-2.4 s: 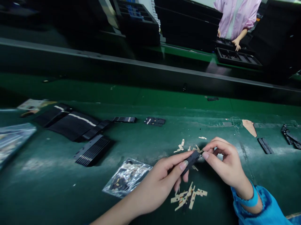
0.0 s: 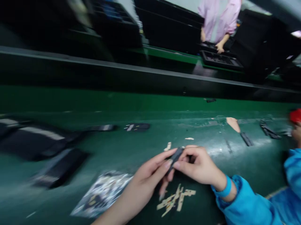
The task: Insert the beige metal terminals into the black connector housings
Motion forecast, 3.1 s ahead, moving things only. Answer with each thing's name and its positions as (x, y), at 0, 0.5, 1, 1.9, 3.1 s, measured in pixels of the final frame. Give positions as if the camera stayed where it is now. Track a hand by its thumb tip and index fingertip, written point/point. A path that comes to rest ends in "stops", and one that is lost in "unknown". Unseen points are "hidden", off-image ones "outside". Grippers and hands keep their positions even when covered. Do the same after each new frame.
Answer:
black connector housing: (175, 157) (228, 145) (256, 137) (250, 134) (250, 134)
small beige and black terminal: hidden hidden hidden (186, 181) (174, 165)
right hand: (168, 167)/(178, 169) (230, 149)/(232, 148) (246, 138)/(250, 136) (184, 184)/(190, 184) (179, 166)/(174, 172)

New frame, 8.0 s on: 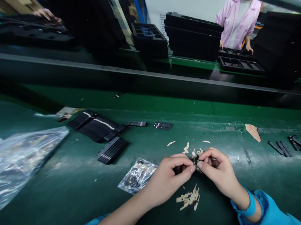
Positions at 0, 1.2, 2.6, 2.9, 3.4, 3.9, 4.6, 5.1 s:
black connector housing: (163, 125) (163, 125) (164, 125) (162, 130) (164, 130) (192, 157) (193, 159) (193, 161)
small beige and black terminal: (195, 163) (195, 164) (199, 162) (200, 163) (198, 158) (200, 154) (199, 155) (198, 155)
left hand: (193, 166)/(192, 177) (196, 163)/(190, 171) (163, 127)/(162, 125) (157, 136)/(160, 134) (166, 134)/(164, 136) (197, 163)/(196, 148) (196, 163)/(196, 150) (198, 169)/(196, 152)
right hand: (197, 164)/(198, 163) (194, 169)/(196, 171) (198, 164)/(200, 167) (199, 164)/(202, 168) (199, 161)/(200, 162) (201, 158)/(203, 157) (200, 158)/(204, 158) (199, 161)/(201, 161)

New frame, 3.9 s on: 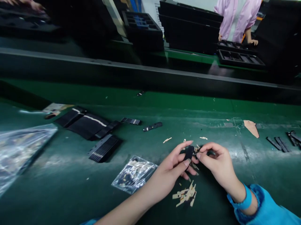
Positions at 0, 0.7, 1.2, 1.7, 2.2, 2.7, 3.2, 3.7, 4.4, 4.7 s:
left hand: (193, 160)/(192, 145) (192, 160)/(193, 147) (194, 166)/(193, 149) stops

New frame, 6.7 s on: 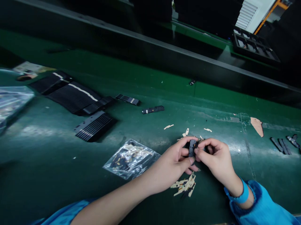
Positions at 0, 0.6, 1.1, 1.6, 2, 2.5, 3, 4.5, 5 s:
black connector housing: (192, 149) (192, 148) (192, 150) (192, 150) (192, 150) (192, 150) (194, 150) hidden (191, 140)
right hand: (197, 151)/(198, 150) (197, 150)/(198, 149) (199, 148)/(198, 152) (200, 148)/(200, 156) (201, 149)/(201, 157) (201, 149)/(200, 157) (202, 150)/(200, 153) unknown

